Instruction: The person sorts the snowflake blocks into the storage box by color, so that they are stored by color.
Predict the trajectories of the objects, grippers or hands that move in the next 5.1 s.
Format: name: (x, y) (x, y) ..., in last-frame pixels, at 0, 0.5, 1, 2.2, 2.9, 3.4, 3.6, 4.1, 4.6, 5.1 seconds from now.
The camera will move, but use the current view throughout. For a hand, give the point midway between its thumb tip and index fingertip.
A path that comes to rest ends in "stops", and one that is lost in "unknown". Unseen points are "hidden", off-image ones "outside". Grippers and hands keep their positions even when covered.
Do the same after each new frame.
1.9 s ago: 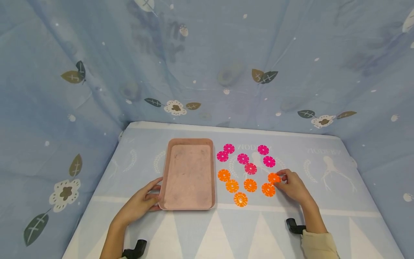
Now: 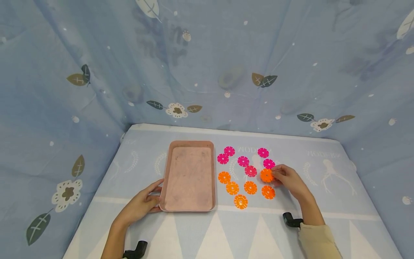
orange snowflake block: (267, 176) (247, 161) (220, 150) (180, 152) stops
right hand: (270, 172) (251, 158) (223, 146) (182, 151) (187, 147) (215, 156) (227, 161) (248, 170) (253, 181) (251, 188)

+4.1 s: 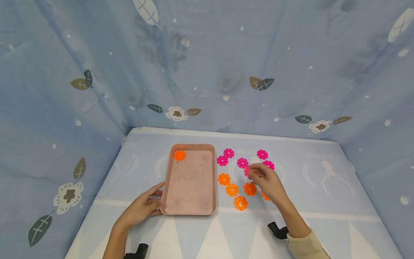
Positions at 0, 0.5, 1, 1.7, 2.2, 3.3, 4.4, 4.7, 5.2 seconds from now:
orange snowflake block: (250, 189) (250, 189) (250, 189) (250, 189) (251, 189) (233, 166) (195, 148) (192, 152) (192, 156)
right hand: (247, 171) (252, 182) (250, 189) (252, 188) (253, 186) (234, 162) (197, 146) (194, 150) (193, 153)

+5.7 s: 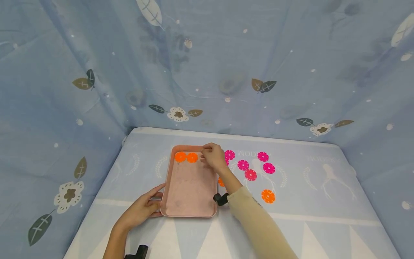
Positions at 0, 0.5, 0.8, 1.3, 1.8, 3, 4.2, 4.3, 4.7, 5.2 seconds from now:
orange snowflake block: (241, 205) (241, 205) (241, 205) (241, 205) (241, 205) (241, 206) (242, 205) (242, 205) (240, 198) (233, 180)
right hand: (200, 149) (223, 152) (232, 159) (243, 181) (241, 198) (240, 205) (242, 200) (242, 200) (242, 194) (236, 177)

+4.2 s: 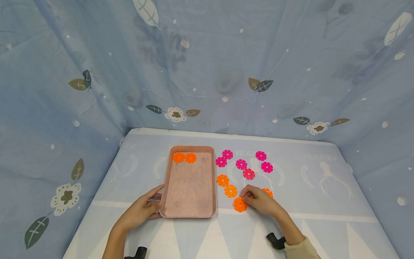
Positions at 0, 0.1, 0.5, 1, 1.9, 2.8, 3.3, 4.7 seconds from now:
orange snowflake block: (240, 204) (240, 204) (239, 197) (232, 180) (208, 151) (203, 157) stops
right hand: (240, 200) (241, 199) (241, 193) (234, 176) (212, 148) (205, 152) (211, 146) (235, 179)

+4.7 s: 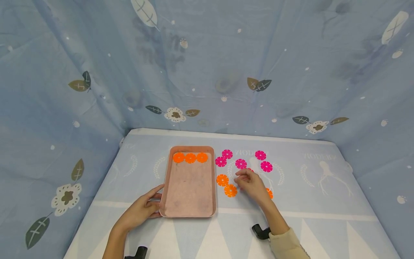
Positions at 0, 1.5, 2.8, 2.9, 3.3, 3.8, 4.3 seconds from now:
orange snowflake block: (231, 191) (232, 190) (221, 169) (218, 167) (202, 159) (182, 159) (178, 170)
right hand: (234, 178) (233, 188) (224, 167) (221, 164) (205, 157) (185, 157) (179, 166)

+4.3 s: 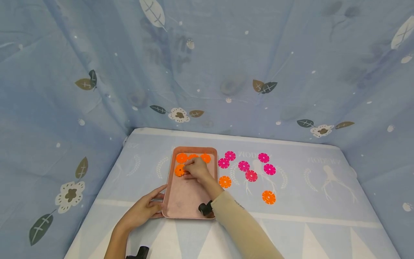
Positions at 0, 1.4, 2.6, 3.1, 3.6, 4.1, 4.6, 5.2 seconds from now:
orange snowflake block: (225, 182) (225, 182) (226, 182) (225, 182) (226, 181) (227, 180) (228, 176) (214, 161)
right hand: (181, 166) (218, 164) (225, 179) (225, 183) (229, 179) (229, 177) (229, 172) (215, 157)

